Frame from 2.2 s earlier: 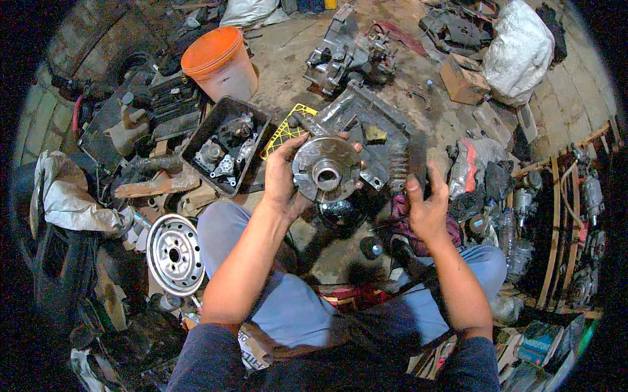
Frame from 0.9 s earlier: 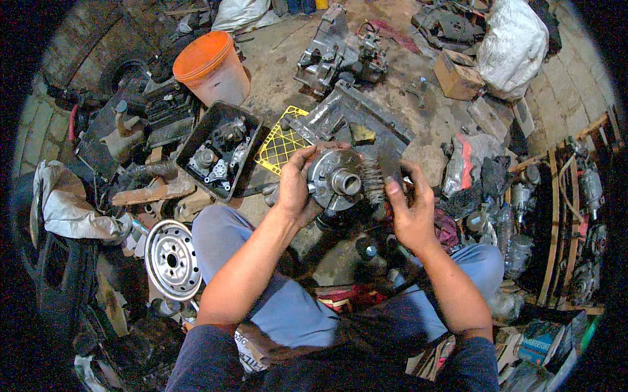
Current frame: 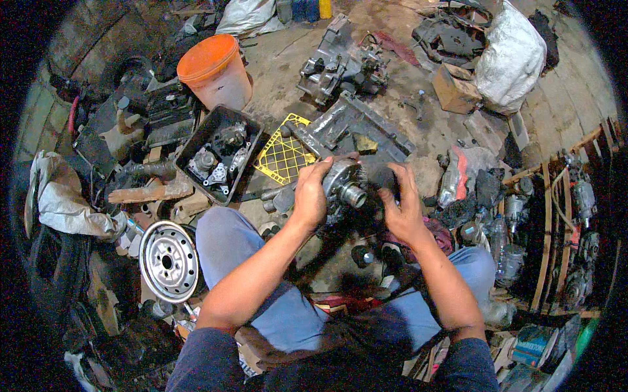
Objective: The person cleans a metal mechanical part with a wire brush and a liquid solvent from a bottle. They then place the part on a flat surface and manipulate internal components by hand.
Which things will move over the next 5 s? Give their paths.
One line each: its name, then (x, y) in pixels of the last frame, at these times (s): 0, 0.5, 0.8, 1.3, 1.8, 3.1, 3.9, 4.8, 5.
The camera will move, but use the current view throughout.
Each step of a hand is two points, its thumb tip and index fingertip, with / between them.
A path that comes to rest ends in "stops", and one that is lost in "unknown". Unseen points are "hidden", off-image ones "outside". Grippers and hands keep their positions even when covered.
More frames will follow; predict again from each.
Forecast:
round metal hub with hollow shaft: (344, 184) (336, 179) (337, 173) (339, 174) (339, 175) (353, 177) stops
dark long-handled wire brush: (383, 184) (357, 189) (359, 187) (356, 190) (374, 178) (392, 179) (388, 185) (398, 166) (385, 188)
left hand: (328, 160)/(342, 161) (322, 162)/(334, 157) (324, 156)/(335, 153) (327, 154)/(349, 151) (324, 152)/(346, 146) (340, 157)/(362, 146) (341, 158)/(361, 146) stops
right hand: (374, 197)/(382, 166) (358, 199)/(364, 165) (365, 194)/(370, 161) (362, 192)/(367, 163) (361, 191)/(373, 161) (373, 184)/(394, 164) (376, 181)/(399, 153) (369, 185)/(399, 155) (369, 190)/(399, 159)

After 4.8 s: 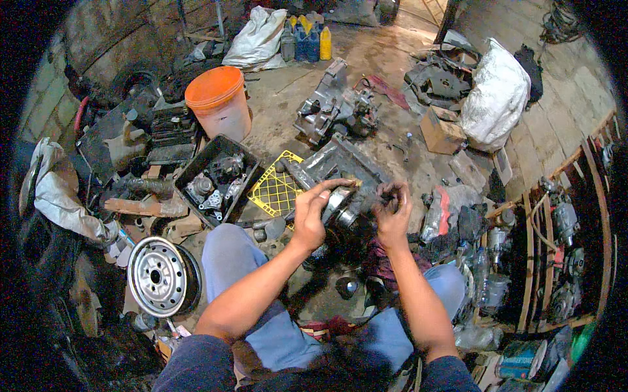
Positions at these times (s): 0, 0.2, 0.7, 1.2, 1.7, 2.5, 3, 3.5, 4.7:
round metal hub with hollow shaft: (339, 209) (339, 206) (338, 207) (332, 205) (339, 207) (346, 210) (344, 211) (325, 205) (329, 203)
dark long-handled wire brush: (378, 200) (366, 218) (360, 229) (359, 214) (365, 217) (377, 208) (375, 214) (392, 199) (373, 229)
left hand: (325, 194)/(344, 184) (328, 194)/(345, 184) (327, 197)/(347, 184) (322, 194)/(343, 183) (328, 195)/(346, 183) (334, 196)/(350, 186) (335, 195)/(351, 186) (304, 179)/(334, 172) (307, 182)/(335, 172)
right hand: (352, 215)/(379, 191) (352, 219)/(379, 194) (348, 224)/(379, 199) (348, 223)/(379, 199) (376, 225)/(377, 198) (363, 225)/(375, 203) (351, 228)/(379, 198) (412, 172)/(398, 174) (369, 211)/(384, 186)

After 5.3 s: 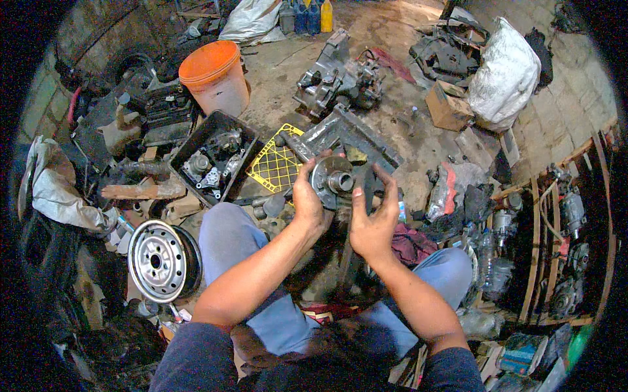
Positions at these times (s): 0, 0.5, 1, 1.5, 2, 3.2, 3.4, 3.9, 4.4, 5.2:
round metal hub with hollow shaft: (333, 182) (336, 183) (337, 191) (329, 186) (344, 199) (344, 193) (345, 191) (347, 192) (348, 191) (348, 204)
dark long-handled wire brush: (359, 216) (363, 213) (368, 206) (363, 217) (377, 195) (402, 205) (407, 208) (400, 215) (395, 217) (380, 187)
left hand: (315, 160)/(335, 152) (314, 157)/(334, 151) (315, 160)/(338, 157) (313, 156)/(337, 155) (328, 165)/(350, 166) (332, 159)/(360, 160) (334, 158)/(364, 157) (337, 160)/(366, 159) (331, 158)/(363, 159) (337, 172)/(355, 176)
right hand: (363, 182)/(379, 164) (368, 174)/(385, 158) (367, 171)/(379, 152) (357, 193)/(367, 167) (371, 169)/(383, 147) (408, 167)/(420, 146) (414, 176)/(426, 151) (402, 186)/(412, 163) (395, 190)/(405, 165) (379, 188)/(386, 156)

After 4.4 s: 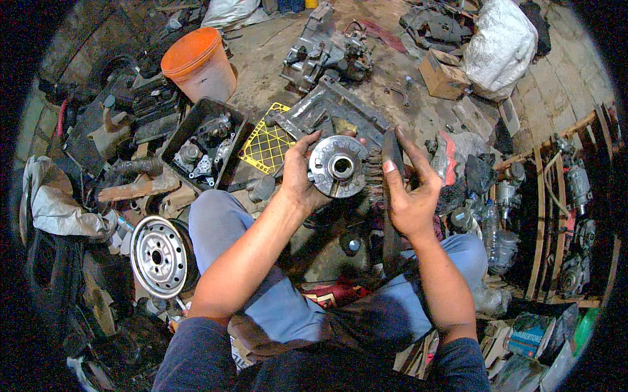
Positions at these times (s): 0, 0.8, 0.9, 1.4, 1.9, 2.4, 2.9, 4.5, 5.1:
round metal hub with hollow shaft: (339, 167) (339, 180) (350, 187) (332, 173) (328, 166) (334, 170) stops
dark long-handled wire brush: (390, 192) (370, 160) (373, 159) (359, 147) (364, 160) (355, 170) (369, 160) (377, 169) (373, 167)
left hand: (318, 132)/(352, 131) (325, 147)/(346, 150) (330, 152)/(347, 156) (316, 142)/(339, 143) (311, 136)/(335, 135) (325, 144)/(343, 142) (329, 144)/(346, 141) (316, 141)/(347, 140) (316, 143)/(346, 139)
right hand: (388, 163)/(397, 135) (370, 161)/(375, 126) (372, 161)/(377, 125) (354, 166)/(342, 129) (362, 174)/(362, 136) (346, 179)/(360, 147) (350, 178)/(361, 149) (354, 183)/(371, 159) (354, 177)/(371, 156)

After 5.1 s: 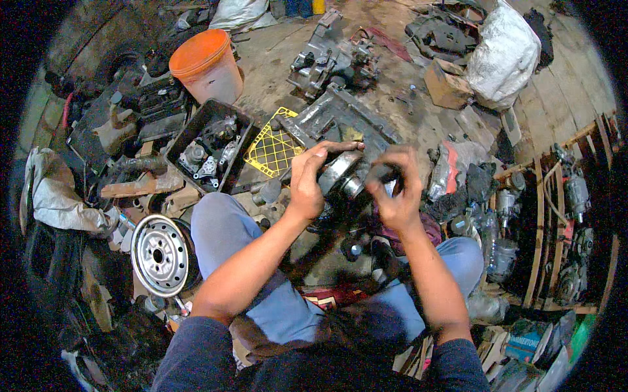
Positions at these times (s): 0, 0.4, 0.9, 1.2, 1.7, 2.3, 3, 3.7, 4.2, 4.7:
round metal hub with hollow shaft: (342, 175) (335, 174) (343, 176) (343, 174) (342, 173) (345, 178) (344, 184) (348, 190) stops
dark long-handled wire brush: (378, 174) (360, 194) (380, 174) (382, 174) (368, 195) (382, 170) (359, 200) (382, 181) (388, 169) (385, 179)
left hand: (324, 150)/(352, 147) (316, 148)/(344, 146) (326, 152)/(351, 148) (324, 151)/(350, 148) (328, 150)/(352, 147) (325, 147)/(355, 148) (332, 159)/(342, 142) (322, 163)/(348, 147) (318, 154)/(349, 152) (322, 163)/(347, 149)
right hand: (359, 183)/(376, 164) (344, 202)/(360, 178) (364, 184)/(378, 164) (353, 196)/(374, 169) (353, 199)/(370, 177) (354, 194)/(372, 171) (345, 214)/(360, 186) (364, 194)/(375, 168) (379, 177)/(385, 156) (368, 197)/(371, 171)

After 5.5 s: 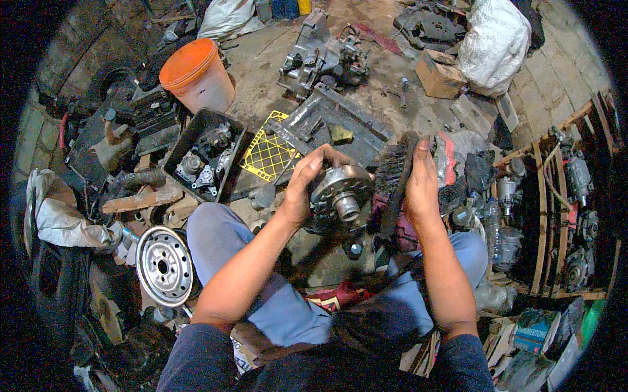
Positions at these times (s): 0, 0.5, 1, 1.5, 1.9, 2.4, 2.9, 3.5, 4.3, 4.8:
round metal hub with hollow shaft: (341, 194) (338, 181) (343, 181) (337, 177) (336, 168) (333, 184) (326, 176) stops
dark long-handled wire brush: (396, 180) (395, 192) (388, 180) (378, 171) (374, 165) (356, 162) (356, 167) (357, 163) (364, 172) (393, 150)
left hand: (317, 160)/(336, 168) (316, 154)/(347, 153) (324, 148)/(349, 144) (313, 145)/(346, 139) (304, 139)/(334, 129) (310, 152)/(331, 155) (310, 145)/(336, 146) (305, 150)/(328, 150) (301, 147)/(331, 136) (307, 150)/(341, 140)
right hand: (416, 145)/(403, 140) (407, 146)/(394, 146) (385, 169)/(396, 139) (380, 162)/(386, 132) (377, 162)/(382, 131) (359, 168)/(357, 135) (358, 176)/(357, 144) (355, 157)/(358, 127) (364, 144)/(371, 119) (403, 114)/(412, 97)

